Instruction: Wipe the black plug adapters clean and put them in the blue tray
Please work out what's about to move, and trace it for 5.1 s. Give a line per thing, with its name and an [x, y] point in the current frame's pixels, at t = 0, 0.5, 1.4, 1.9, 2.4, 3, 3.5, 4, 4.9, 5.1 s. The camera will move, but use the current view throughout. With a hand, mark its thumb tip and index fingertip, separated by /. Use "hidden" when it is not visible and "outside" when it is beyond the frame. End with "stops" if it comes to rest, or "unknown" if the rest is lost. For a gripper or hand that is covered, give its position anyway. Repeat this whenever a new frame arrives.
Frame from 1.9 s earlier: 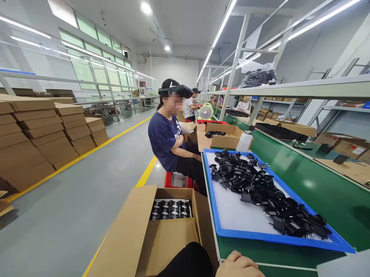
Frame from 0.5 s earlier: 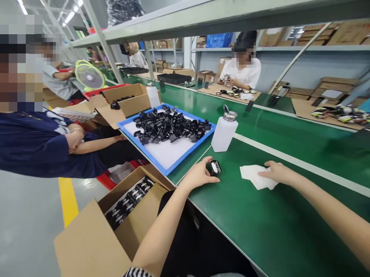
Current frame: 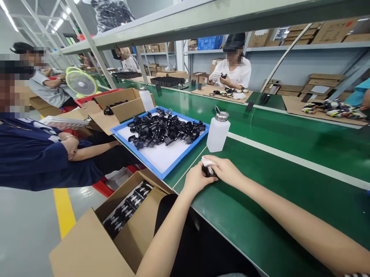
white wiping cloth: [208, 162] [216, 167] [219, 165] [216, 169] [226, 173] [236, 202] [241, 179] stops
black pronged plug cap: hidden hidden hidden hidden hidden hidden hidden [177, 141] [213, 167] [213, 168]
left hand: [217, 178]/[208, 165] [218, 179]/[212, 166] [219, 182]/[212, 169] [218, 184]/[214, 168] [218, 185]/[214, 166] [217, 182]/[215, 167] [172, 152]/[173, 143] [174, 145]/[175, 141] [213, 175]/[211, 166] [215, 176]/[212, 171]
right hand: [214, 162]/[204, 156] [229, 170]/[217, 165] [211, 163]/[210, 168] [221, 178]/[213, 178] [224, 163]/[220, 165] [233, 190]/[227, 194] [249, 156]/[246, 156] [248, 156]/[242, 155] [214, 173]/[210, 167] [215, 173]/[211, 170]

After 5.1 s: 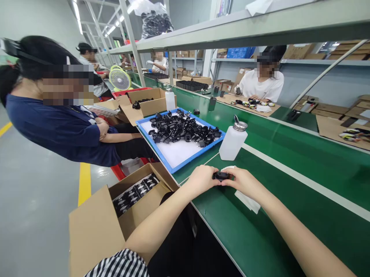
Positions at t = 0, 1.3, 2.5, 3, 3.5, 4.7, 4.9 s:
white wiping cloth: [245, 196] [245, 196] [245, 196] [245, 196] [245, 196] [250, 178] [218, 172]
black adapter body: [221, 178] [243, 191] hidden hidden hidden hidden hidden
black pronged plug cap: [221, 175] [248, 189] hidden hidden hidden hidden hidden
black adapter body: [197, 112] [197, 112] [197, 112] [197, 112] [259, 135] [214, 184] [214, 184]
left hand: [222, 182]/[220, 177] [219, 190]/[217, 178] [212, 186]/[214, 186] [207, 185]/[210, 187] [209, 183]/[212, 182] [222, 197]/[215, 170] [221, 196]/[209, 164]
right hand: [222, 180]/[219, 176] [257, 203]/[250, 190] [284, 156]/[291, 148] unknown

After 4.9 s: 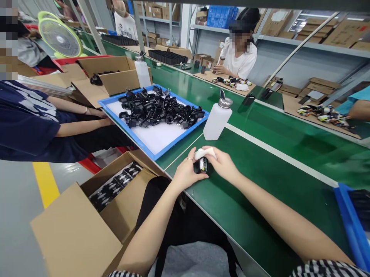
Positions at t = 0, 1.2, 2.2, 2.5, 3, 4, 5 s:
white wiping cloth: [204, 153] [210, 161] [222, 162] stops
black adapter body: [201, 165] [203, 167] [203, 165] [203, 165] [203, 165] [201, 167] [209, 169]
black pronged plug cap: hidden hidden hidden [173, 132] [216, 150] [208, 163] [209, 166]
left hand: [207, 175]/[194, 146] [209, 176]/[197, 147] [149, 125]/[153, 121] [164, 133]/[168, 130] [207, 172]/[207, 150] [207, 173]/[206, 158] [206, 175]/[203, 165]
right hand: [210, 155]/[203, 149] [220, 164]/[209, 157] [234, 147]/[235, 141] [232, 149]/[227, 146] [216, 150]/[216, 149] [210, 165]/[206, 162] [208, 169]/[206, 167]

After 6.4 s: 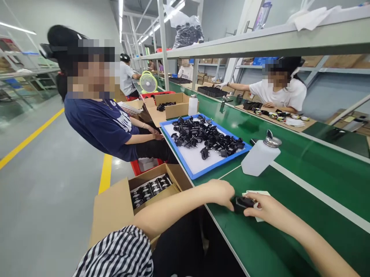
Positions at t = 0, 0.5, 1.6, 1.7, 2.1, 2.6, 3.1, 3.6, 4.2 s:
white wiping cloth: [257, 199] [257, 199] [257, 199] [257, 199] [257, 199] [266, 207] [237, 177] [267, 196] [267, 197]
black adapter body: [253, 142] hidden [298, 163] [296, 176] [260, 181] [235, 185] [233, 184] [234, 186] [237, 188]
left hand: [234, 210]/[228, 199] [208, 158]/[207, 155] [207, 153]/[209, 147] [232, 167]/[233, 158] [255, 184]/[255, 175] [235, 191]/[234, 178] [234, 189]/[233, 181] [230, 193]/[235, 181] [207, 157]/[206, 156]
right hand: [246, 210]/[241, 202] [268, 170]/[275, 161] [286, 166]/[299, 160] [277, 175]/[294, 166] [261, 191]/[272, 167] [267, 202]/[271, 205] [244, 180]/[233, 176] [267, 191]/[264, 184] [277, 185]/[272, 178]

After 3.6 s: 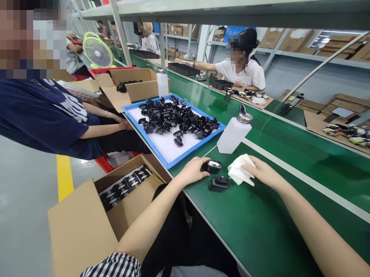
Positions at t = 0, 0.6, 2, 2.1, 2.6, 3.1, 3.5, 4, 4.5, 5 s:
black pronged plug cap: [179, 142] [183, 142] [224, 154] [226, 154] [216, 159] stops
left hand: [208, 174]/[212, 162] [184, 141]/[182, 140] [217, 174]/[215, 160] [216, 176]/[215, 162] [214, 168]/[213, 155] [215, 168]/[214, 157] [215, 169]/[209, 161] [214, 168]/[210, 168] [216, 168]/[209, 165] [212, 165]/[207, 165]
right hand: [241, 166]/[238, 159] [249, 159]/[245, 153] [223, 151]/[223, 146] [222, 152]/[219, 150] [217, 161]/[211, 156] [217, 165]/[212, 160] [217, 166]/[216, 164] [219, 166]/[217, 166] [216, 166]/[211, 161] [217, 169]/[215, 162]

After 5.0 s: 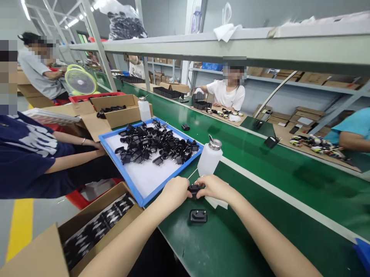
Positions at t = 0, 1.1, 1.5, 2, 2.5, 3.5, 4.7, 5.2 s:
black adapter body: [195, 191] [193, 193] [192, 199] [195, 209] [200, 205] hidden hidden hidden
black pronged plug cap: [195, 187] [194, 189] [195, 193] [200, 203] [201, 202] hidden hidden hidden
black adapter body: [186, 127] [186, 127] [186, 127] [186, 127] [186, 127] [186, 127] [258, 166] hidden
left hand: [190, 194]/[186, 193] [192, 198]/[190, 190] [187, 237]/[189, 186] [198, 233]/[194, 191] [198, 230]/[193, 198] [117, 226]/[122, 190] [194, 224]/[197, 226] [194, 223]/[196, 227]
right hand: [196, 197]/[194, 189] [197, 200]/[194, 191] [209, 219]/[197, 184] [200, 238]/[198, 195] [199, 232]/[198, 196] unknown

